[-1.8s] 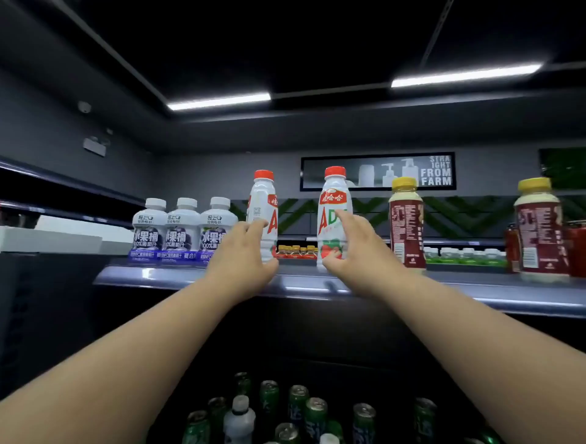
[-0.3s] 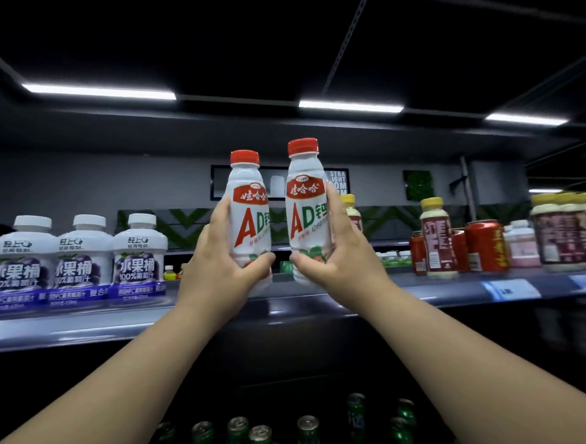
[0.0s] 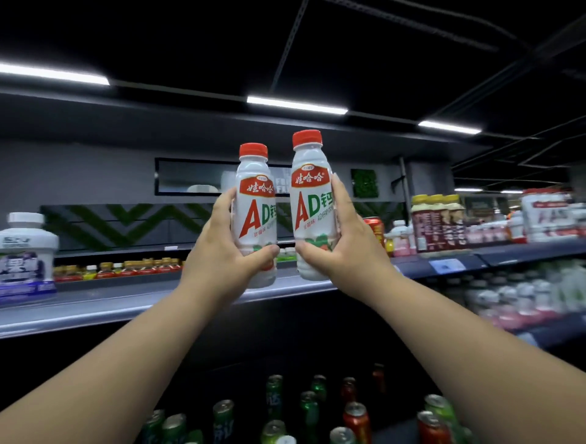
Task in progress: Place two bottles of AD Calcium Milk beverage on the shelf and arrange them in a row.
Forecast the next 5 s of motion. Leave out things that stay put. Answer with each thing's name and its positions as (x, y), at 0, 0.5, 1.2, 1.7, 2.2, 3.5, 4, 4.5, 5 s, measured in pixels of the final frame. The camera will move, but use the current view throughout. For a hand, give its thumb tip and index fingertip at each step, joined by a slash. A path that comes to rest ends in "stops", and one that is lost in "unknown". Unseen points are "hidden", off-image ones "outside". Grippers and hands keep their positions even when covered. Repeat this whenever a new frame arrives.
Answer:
white AD Calcium Milk bottle with red cap: (255, 215) (541, 227) (544, 209) (505, 211) (490, 215) (500, 216) (505, 216) (508, 212) (510, 213)
white AD Calcium Milk bottle with red cap: (313, 205) outside outside (554, 213) (511, 215) (521, 217) (521, 217) (518, 216) (516, 216)
left hand: (283, 249)/(245, 185) outside/(533, 200) (570, 233)/(538, 198) (530, 228)/(509, 200) (514, 233)/(500, 208) (525, 232)/(510, 216) (534, 230)/(513, 206) (544, 232)/(528, 210) (542, 233)/(531, 209)
right hand: (298, 244)/(336, 170) outside outside (556, 230)/(579, 196) (518, 232)/(532, 203) (549, 233)/(553, 211) (552, 233)/(553, 213) stops

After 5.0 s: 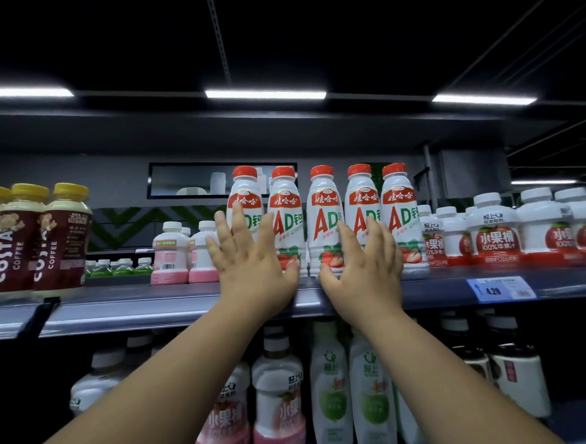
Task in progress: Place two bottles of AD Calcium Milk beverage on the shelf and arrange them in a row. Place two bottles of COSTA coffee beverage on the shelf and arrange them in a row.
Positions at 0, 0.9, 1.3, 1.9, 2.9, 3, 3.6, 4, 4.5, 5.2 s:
left hand: (298, 258)/(267, 208) (281, 269)/(240, 216) (163, 284)/(159, 257) outside outside outside outside outside outside outside
right hand: (323, 261)/(343, 218) (322, 270)/(336, 227) (191, 284)/(200, 242) outside outside outside outside outside outside outside

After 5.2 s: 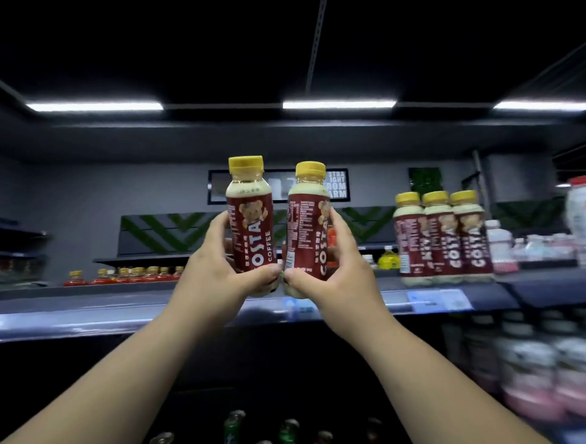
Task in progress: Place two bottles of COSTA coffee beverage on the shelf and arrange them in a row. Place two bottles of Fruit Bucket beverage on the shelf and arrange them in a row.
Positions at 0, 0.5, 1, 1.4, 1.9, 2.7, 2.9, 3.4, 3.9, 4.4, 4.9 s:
COSTA coffee bottle with yellow cap: (251, 225) outside outside (524, 220) (505, 232) (492, 234) stops
COSTA coffee bottle with yellow cap: (309, 229) outside outside outside (541, 231) (540, 233) (531, 233) stops
left hand: (280, 270)/(242, 209) outside/(565, 230) outside (565, 247)/(521, 219) (537, 250)/(507, 208) (501, 256)/(459, 223) (481, 261)/(453, 219) (461, 256)/(415, 217) (471, 273)/(423, 238) outside/(565, 368) outside
right hand: (284, 277)/(323, 205) outside outside outside (544, 256)/(556, 210) (544, 259)/(549, 218) (534, 261)/(536, 223) (535, 261)/(530, 227) (549, 278)/(547, 240) outside outside

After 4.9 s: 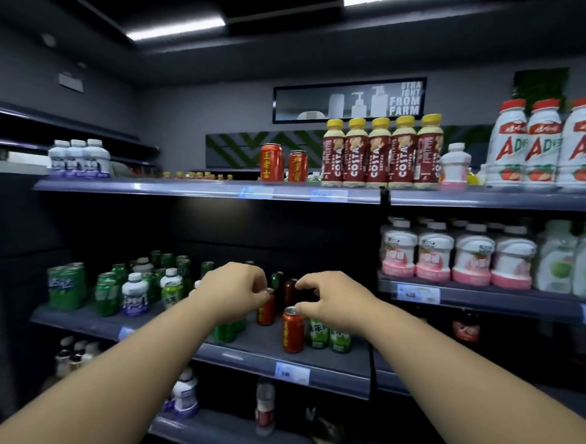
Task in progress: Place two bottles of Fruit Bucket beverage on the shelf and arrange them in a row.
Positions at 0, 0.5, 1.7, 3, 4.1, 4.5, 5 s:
white and purple Fruit Bucket bottle: (135, 295) (135, 295) (135, 295) (133, 293) (103, 262) (66, 214) (62, 158)
white and purple Fruit Bucket bottle: (171, 285) (171, 285) (171, 285) (171, 285) (132, 265) (96, 212) (98, 159)
left hand: (270, 292)/(265, 287) (181, 340)/(183, 338) (121, 309)/(124, 308) (126, 294)/(141, 272) (96, 264)/(116, 241) (68, 216)/(75, 186) (69, 155)/(64, 130)
right hand: (293, 305)/(296, 282) (223, 350)/(238, 336) (126, 310)/(137, 303) (151, 292)/(173, 278) (120, 266)/(142, 248) (86, 212)/(108, 192) (89, 158)/(108, 137)

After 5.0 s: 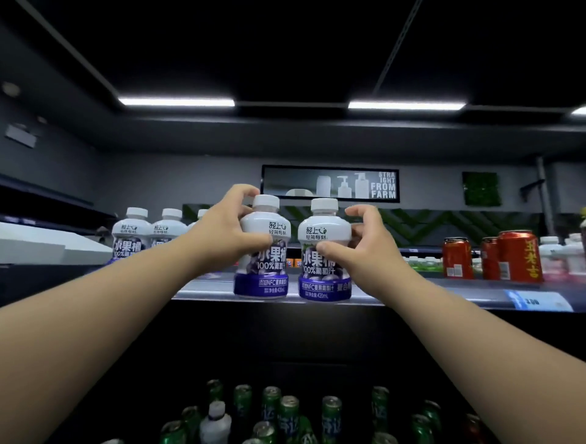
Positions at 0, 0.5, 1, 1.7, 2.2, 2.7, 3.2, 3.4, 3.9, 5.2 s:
white and purple Fruit Bucket bottle: (264, 247) (267, 238) (273, 242) (250, 244) (247, 244) (245, 243) (244, 243) (243, 244) (241, 257) (241, 257)
white and purple Fruit Bucket bottle: (324, 250) (310, 238) (305, 243) (295, 243) (285, 245) (280, 243) (279, 244) (278, 245) (278, 258) (278, 258)
left hand: (271, 241)/(265, 197) (272, 231)/(263, 206) (290, 254)/(267, 214) (263, 259)/(237, 217) (255, 258)/(237, 220) (256, 258)/(236, 227) (248, 260)/(236, 231) (248, 261)/(237, 234) (222, 369)/(227, 335) outside
right hand: (318, 247)/(343, 213) (301, 235)/(319, 216) (292, 251)/(317, 226) (279, 255)/(312, 225) (267, 252)/(302, 234) (265, 257)/(296, 236) (267, 257)/(299, 233) (264, 258)/(296, 233) (242, 365)/(265, 309) outside

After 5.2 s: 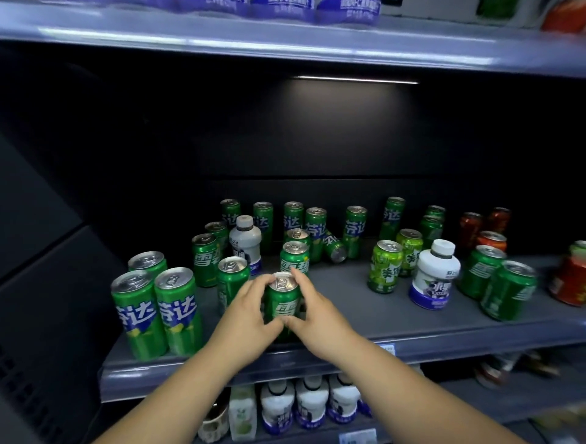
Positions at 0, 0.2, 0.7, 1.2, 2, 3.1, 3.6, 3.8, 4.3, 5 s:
white and purple Fruit Bucket bottle: (434, 274) (434, 274) (434, 274) (434, 274) (434, 274) (376, 219) (338, 231) (337, 234) (362, 210) outside
white and purple Fruit Bucket bottle: (245, 244) (245, 244) (245, 244) (245, 244) (245, 244) (245, 244) (249, 241) (248, 240) (256, 215) (520, 19)
green Sprite can: (283, 304) (286, 304) (286, 306) (310, 301) hidden (349, 291) stops
green Sprite can: (233, 283) (233, 283) (233, 283) (239, 278) (314, 289) stops
left hand: (285, 319)/(279, 279) (283, 319)/(282, 278) (272, 297)/(271, 262) (254, 291)/(237, 253) (411, 286)/(407, 256) (260, 246)/(240, 232) (266, 249)/(238, 238) (266, 248)/(238, 237) (272, 219)/(248, 201) (562, 25)/outside
right hand: (280, 315)/(292, 262) (285, 316)/(294, 263) (282, 313)/(293, 263) (303, 299)/(317, 260) (441, 286)/(462, 274) (370, 233)/(380, 193) (331, 243)/(342, 209) (329, 247)/(340, 213) (351, 221)/(361, 182) outside

